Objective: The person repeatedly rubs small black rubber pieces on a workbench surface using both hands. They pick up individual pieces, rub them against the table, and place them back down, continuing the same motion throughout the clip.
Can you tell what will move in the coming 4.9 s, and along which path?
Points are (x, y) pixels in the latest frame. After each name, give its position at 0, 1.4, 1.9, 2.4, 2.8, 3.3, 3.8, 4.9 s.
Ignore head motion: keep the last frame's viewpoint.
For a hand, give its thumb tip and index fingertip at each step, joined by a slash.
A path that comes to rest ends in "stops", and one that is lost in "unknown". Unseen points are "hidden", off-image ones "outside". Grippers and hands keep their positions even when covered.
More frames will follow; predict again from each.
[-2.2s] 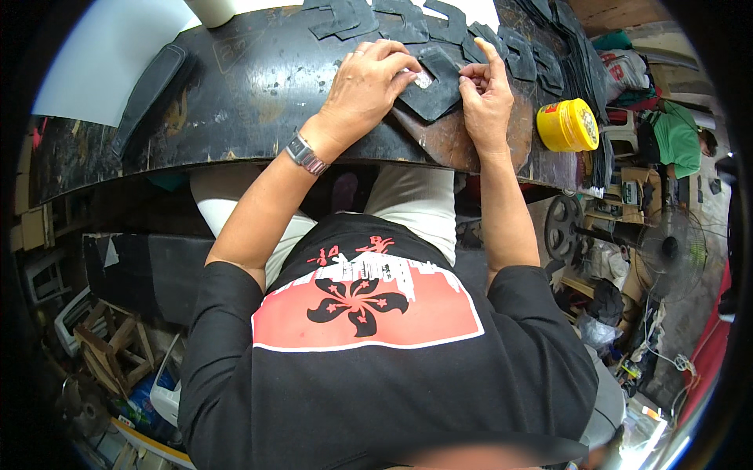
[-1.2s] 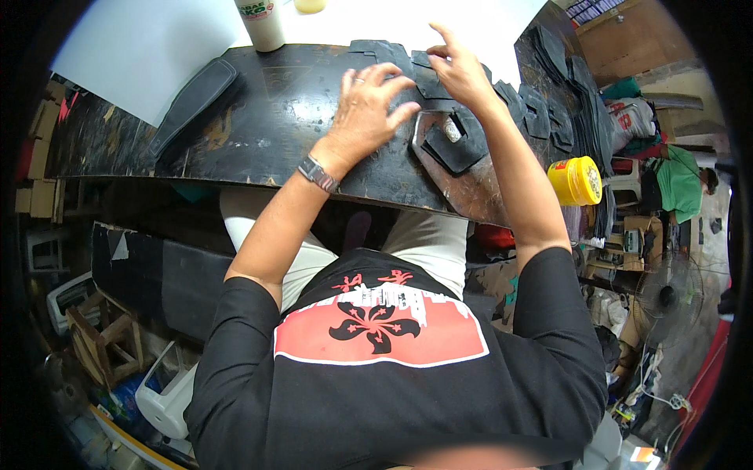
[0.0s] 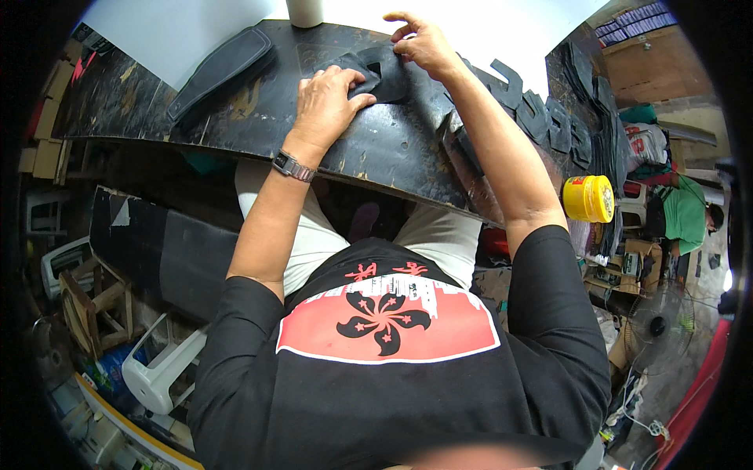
black U-shaped rubber piece: (379, 78) (411, 89) (503, 145) (501, 144) (503, 144) (500, 150) (500, 153) (491, 157)
black U-shaped rubber piece: (476, 85) (476, 85) (476, 85) (476, 85) (476, 85) (462, 79) (521, 114) (501, 156)
left hand: (372, 98)/(357, 79) (400, 124)/(398, 93) (473, 171)/(489, 154) (474, 168)/(472, 155) (465, 156)/(476, 154) (463, 153)/(476, 148) (462, 152)/(478, 147) (462, 160)/(469, 139)
right hand: (394, 49)/(380, 21) (523, 133)/(539, 111) (510, 143)/(530, 109) (519, 136)/(536, 105) (474, 64)/(459, 28) (469, 64)/(445, 35) (524, 89)/(522, 38) (506, 152)/(526, 120)

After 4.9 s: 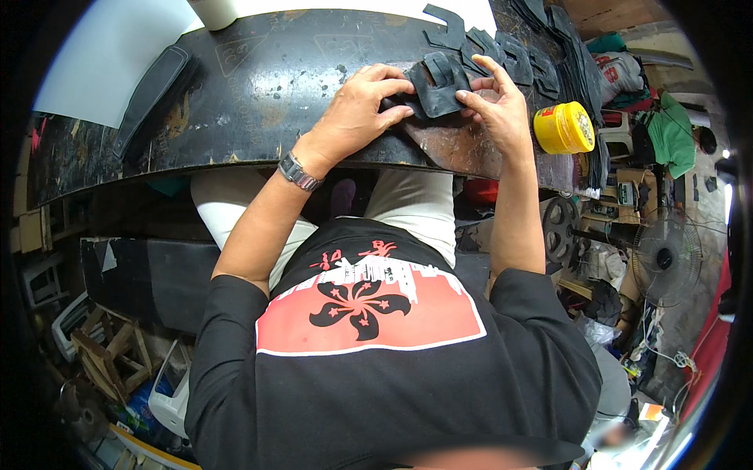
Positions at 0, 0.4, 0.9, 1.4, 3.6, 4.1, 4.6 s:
black U-shaped rubber piece: (440, 96) (471, 95) (457, 78) (441, 91) (511, 62) (662, 84) (507, 120)
left hand: (409, 114)/(411, 90) (411, 109)/(416, 95) (409, 107)/(414, 95) (407, 110)/(411, 95) (422, 121)/(427, 108) (420, 118)/(425, 102) (440, 110)/(428, 97)
right hand: (458, 95)/(474, 57) (497, 84)/(521, 54) (484, 75)/(496, 56) (464, 84)/(483, 60) (519, 55)/(513, 43) (657, 92)/(656, 67) (530, 111)/(550, 85)

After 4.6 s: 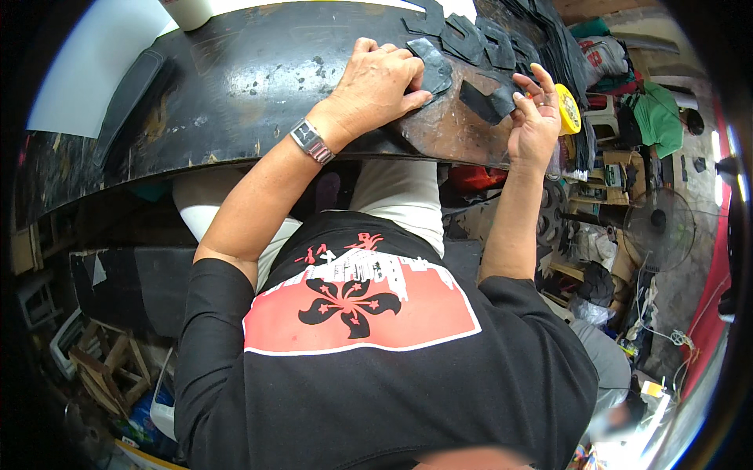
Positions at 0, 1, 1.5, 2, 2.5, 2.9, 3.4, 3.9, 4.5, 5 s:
black U-shaped rubber piece: (491, 105) (425, 83) (436, 65) (531, 57) (432, 81) (432, 81) (429, 77) (422, 82) (432, 77) (437, 81)
left hand: (421, 97)/(408, 85) (401, 100)/(398, 90) (403, 103)/(399, 92) (401, 103)/(400, 91) (399, 104)/(396, 86) (412, 96)/(394, 83) (405, 83)/(389, 80) (396, 75)/(381, 75) (426, 101)/(432, 50) (421, 114)/(438, 66)
right hand: (514, 94)/(534, 68) (448, 71)/(453, 38) (457, 67)/(462, 35) (551, 52)/(572, 23) (451, 72)/(446, 43) (449, 74)/(448, 48) (447, 77)/(447, 48) (446, 76)/(443, 48) (451, 90)/(472, 47) (465, 99)/(480, 56)

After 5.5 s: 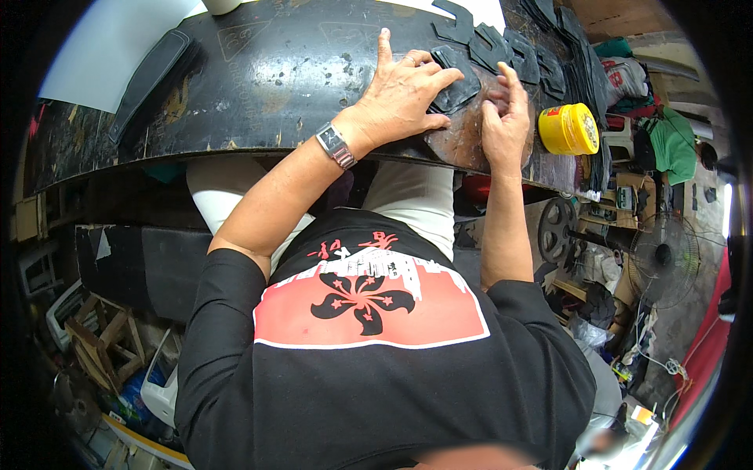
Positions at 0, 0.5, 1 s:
left hand: (443, 119)/(461, 75) (447, 99)/(456, 54) (444, 104)/(462, 82)
right hand: (490, 100)/(505, 61) (469, 89)/(476, 47) (503, 48)/(513, 25)

